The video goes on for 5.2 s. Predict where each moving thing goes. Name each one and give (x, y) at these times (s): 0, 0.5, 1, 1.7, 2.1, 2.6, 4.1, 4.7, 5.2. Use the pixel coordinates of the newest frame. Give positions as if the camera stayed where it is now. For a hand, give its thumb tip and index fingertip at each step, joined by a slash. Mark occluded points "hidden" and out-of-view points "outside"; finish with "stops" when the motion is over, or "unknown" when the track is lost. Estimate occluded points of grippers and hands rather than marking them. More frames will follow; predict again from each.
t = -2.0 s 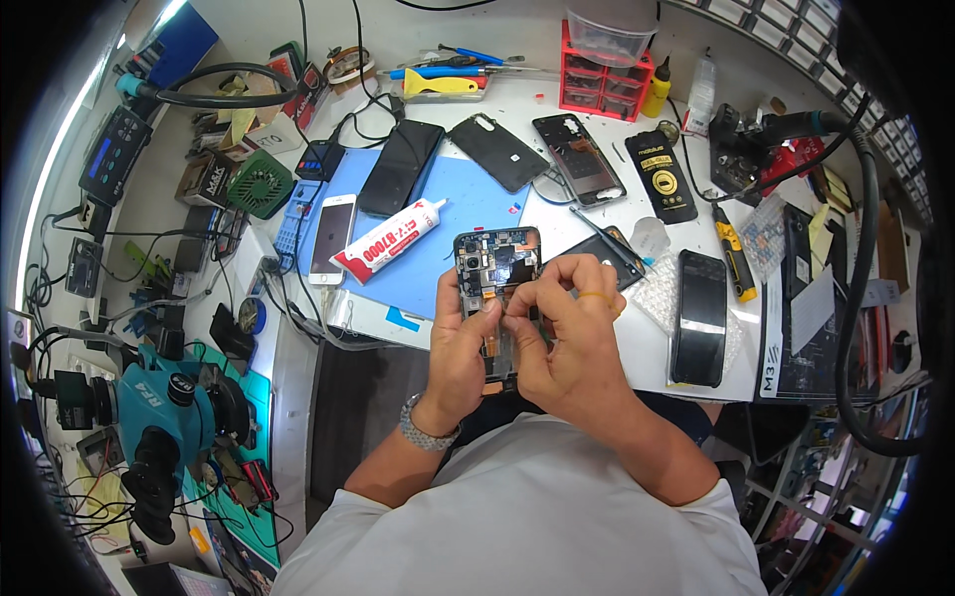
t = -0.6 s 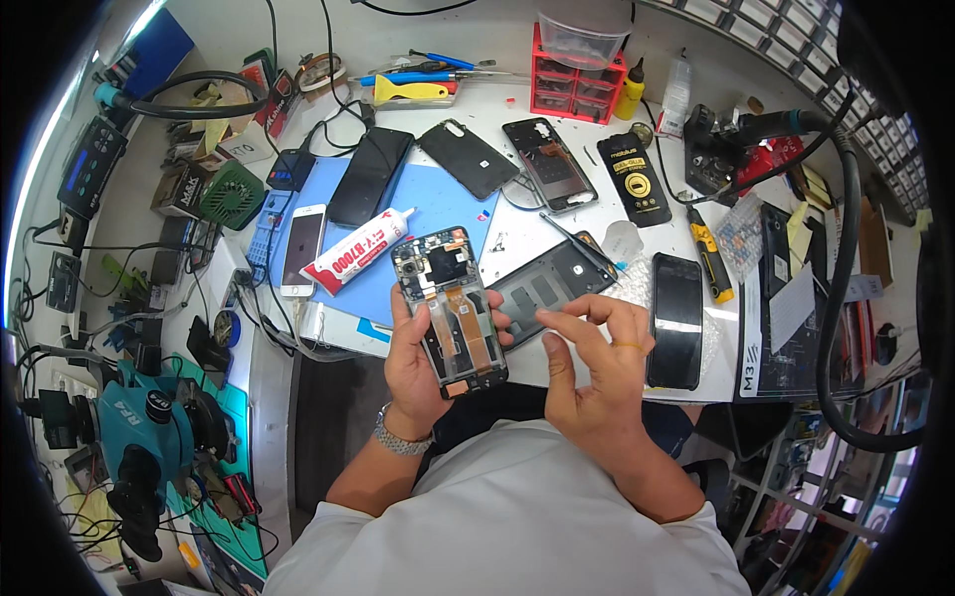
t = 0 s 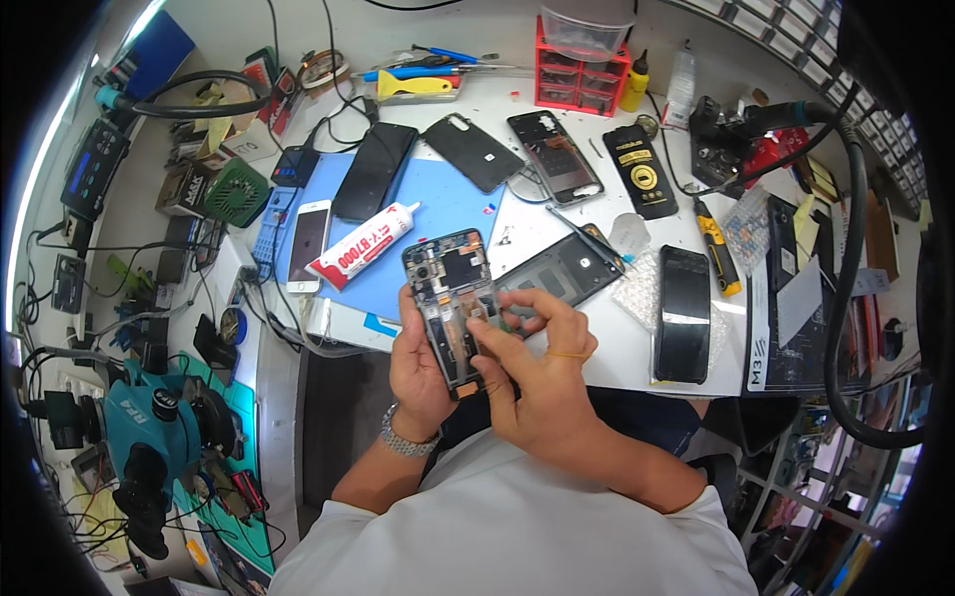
opened smartphone with exposed circuit board: (457, 310) (463, 312) (460, 303) (442, 295) (443, 309) (458, 320) (494, 306) (506, 318) (511, 314)
silver phone battery with yellow edges: hidden hidden hidden hidden hidden (664, 362) (535, 338) (525, 356) (527, 352)
black smartphone in dark case: (682, 314) (682, 314) (682, 314) (682, 314) (680, 312) (708, 290) stops
left hand: (404, 311)/(440, 274) (412, 314)/(448, 272) (413, 310)/(443, 274) (386, 318)/(409, 268) (373, 305)/(440, 264) (394, 311)/(462, 278) (492, 342)/(484, 271) (519, 350)/(495, 286) (527, 337)/(505, 287)
right hand: (487, 362)/(471, 329) (472, 370)/(467, 345) (471, 379)/(472, 366) (455, 386)/(459, 369) (641, 354)/(701, 311) (701, 342)/(722, 318) (566, 362)/(570, 326) (561, 366)/(563, 341) (553, 354)/(564, 341)

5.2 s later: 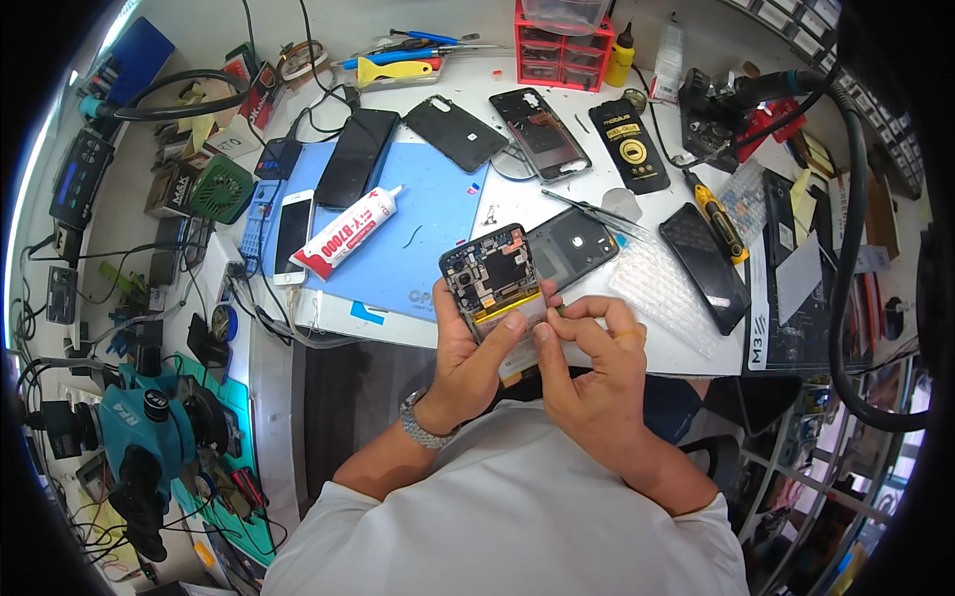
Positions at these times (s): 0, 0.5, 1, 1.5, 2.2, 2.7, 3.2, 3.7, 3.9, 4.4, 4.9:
opened smartphone with exposed circuit board: (500, 295) (490, 296) (476, 287) (479, 287) (478, 285) (466, 286) (467, 283) (481, 290) (480, 267) (456, 254) (453, 217)
silver phone battery with yellow edges: (518, 334) (509, 329) (499, 321) (498, 323) (497, 322) (496, 320) (498, 328) (469, 261) (469, 251) (457, 241) hidden
left hand: (518, 318)/(493, 267) (497, 300)/(486, 255) (507, 296)/(471, 255) (521, 309)/(467, 263) (513, 307)/(464, 253) (377, 307)/(484, 249) (382, 301)/(494, 255) (422, 207)/(498, 221) (426, 206)/(494, 215) (380, 201)/(454, 203) (467, 237)/(350, 226)
right hand: (545, 335)/(556, 321) (551, 319)/(562, 296) (541, 336)/(547, 327) (525, 349)/(544, 331) (520, 351)/(546, 326) (490, 372)/(531, 306) (494, 378)/(533, 308) (497, 311)/(502, 273) (494, 279)/(499, 255) (509, 264)/(512, 245) (549, 236)/(537, 240)

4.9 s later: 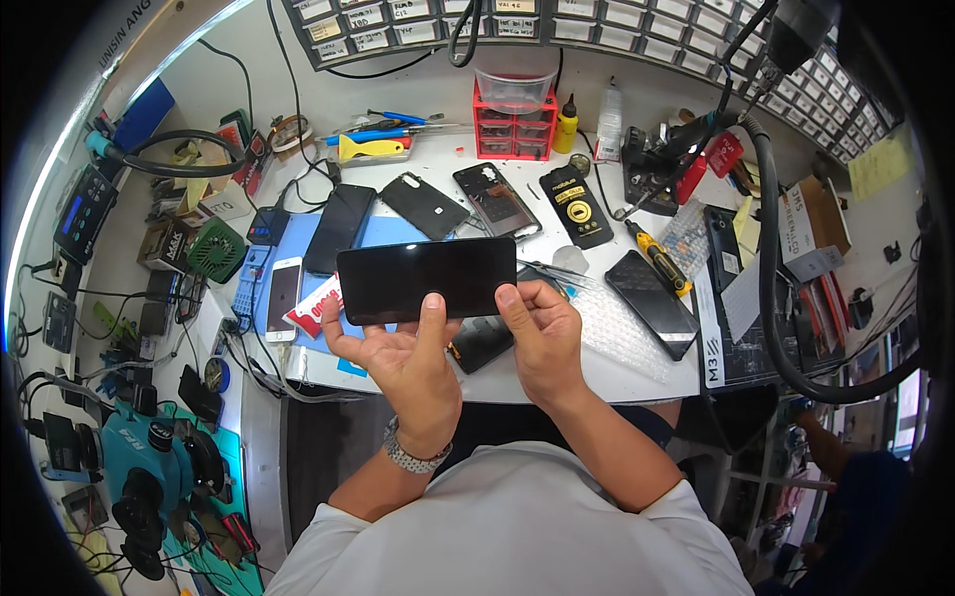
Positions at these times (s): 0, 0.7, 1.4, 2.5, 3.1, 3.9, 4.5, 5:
opened smartphone with exposed circuit board: (427, 280) (448, 278) (468, 279) (446, 317) (439, 322) (430, 331) (435, 335) (437, 340)
silver phone battery with yellow edges: hidden hidden hidden (466, 351) (464, 358) (463, 371) (469, 373) (477, 379)
left hand: (438, 296)/(341, 288) (459, 302)/(369, 273) (459, 299)/(387, 261) (406, 336)/(443, 285) (382, 346)/(461, 299) (371, 356)/(466, 301) (383, 368)/(467, 302) (409, 384)/(437, 300)
right hand: (506, 292)/(497, 296) (539, 295)/(512, 296) (528, 329)/(529, 326) (461, 385)/(481, 311) (463, 393)/(472, 316) (458, 403)/(470, 324) (469, 404)/(475, 321) (471, 409)/(474, 325)

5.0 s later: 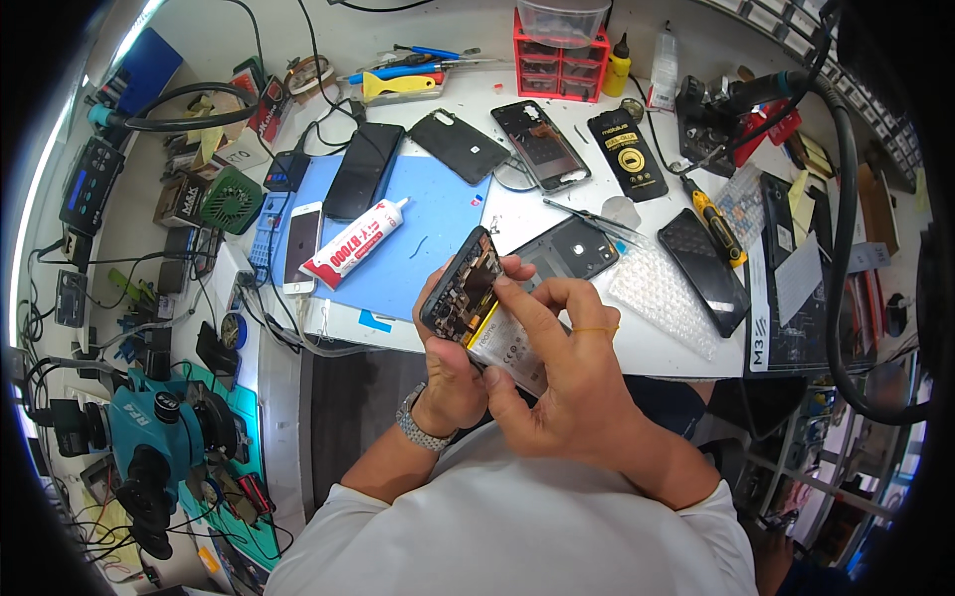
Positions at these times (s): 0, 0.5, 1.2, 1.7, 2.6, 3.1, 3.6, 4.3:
silver phone battery with yellow edges: (512, 346) (509, 349) (517, 349) (514, 340) (514, 341) (513, 345) (511, 336) (494, 320)
left hand: (433, 351)/(468, 251) (425, 359)/(469, 258) (438, 363)/(460, 258) (441, 341)/(464, 257) (431, 346)/(446, 251) (435, 351)/(463, 257) (445, 335)/(466, 252) (392, 287)/(492, 243)
right hand: (503, 378)/(512, 282) (500, 379)/(513, 286) (500, 381)/(511, 287) (494, 370)/(507, 282) (500, 374)/(513, 284) (502, 377)/(510, 288) (499, 366)/(511, 281) (497, 386)/(511, 308)

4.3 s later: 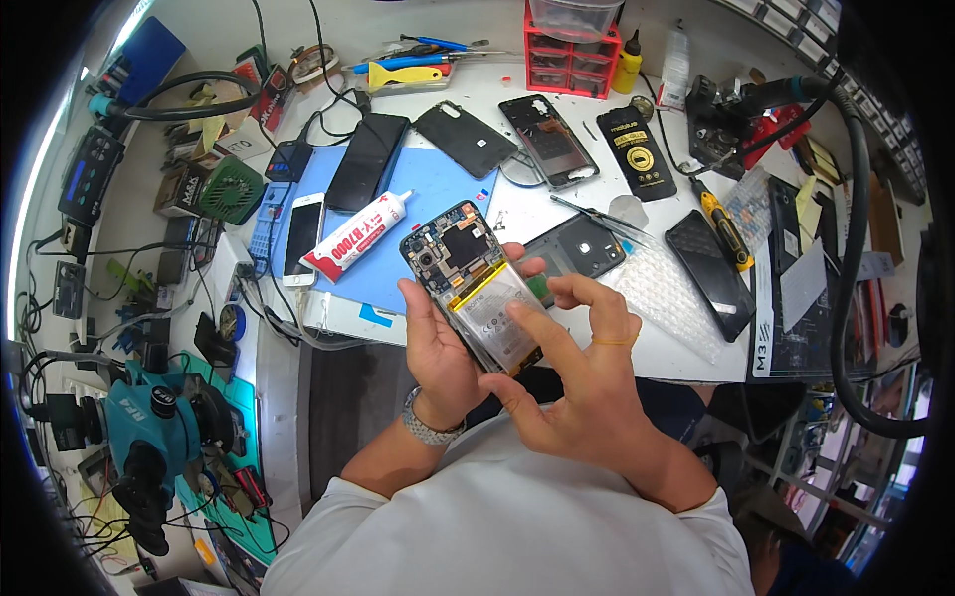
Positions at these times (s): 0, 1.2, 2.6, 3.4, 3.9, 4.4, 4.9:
opened smartphone with exposed circuit board: (473, 289) (538, 234) (570, 307) (529, 304) (524, 312) (526, 313) (515, 329)
silver phone battery with yellow edges: (497, 319) hidden (574, 332) (556, 341) (559, 351) (564, 350) (550, 355)
left hand: (393, 282)/(497, 240) (509, 251)/(463, 216) (535, 295)/(571, 235) (560, 303)/(554, 271) (565, 310)/(558, 277) (568, 312)/(557, 275) (540, 317)/(526, 286)
right hand: (499, 386)/(516, 307) (595, 284)/(638, 241) (583, 397)/(583, 374) (550, 377)/(583, 324) (543, 381)/(588, 335) (548, 383)/(585, 336) (528, 392)/(571, 342)

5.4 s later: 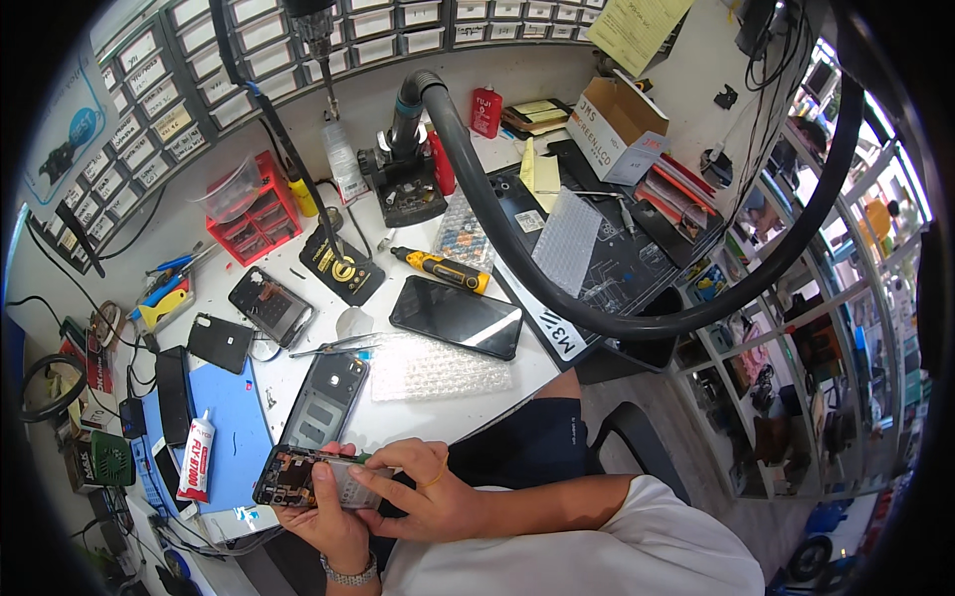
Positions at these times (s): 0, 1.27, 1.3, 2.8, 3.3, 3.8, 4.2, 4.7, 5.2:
opened smartphone with exposed circuit board: (313, 480) (325, 473) (325, 474) (261, 491) (237, 590) outside outside outside outside
silver phone battery with yellow edges: (352, 484) (364, 487) (364, 488) (292, 505) (244, 586) outside outside outside outside
grey charging cable: (209, 545) (209, 545) (209, 545) (209, 545) (209, 545) (219, 516) (233, 500) (230, 541) outside
left hand: (321, 465)/(297, 446) (339, 461)/(323, 441) (339, 463)/(324, 443) (265, 530)/(250, 457) outside/(229, 567) outside outside outside outside
right hand: (371, 513)/(354, 472) (388, 507)/(366, 468) (389, 508)/(367, 469) (351, 552)/(291, 489) (265, 581)/(231, 554) (205, 473)/(198, 479) (204, 462)/(190, 462) (220, 511)/(216, 510) (273, 574)/(259, 563)

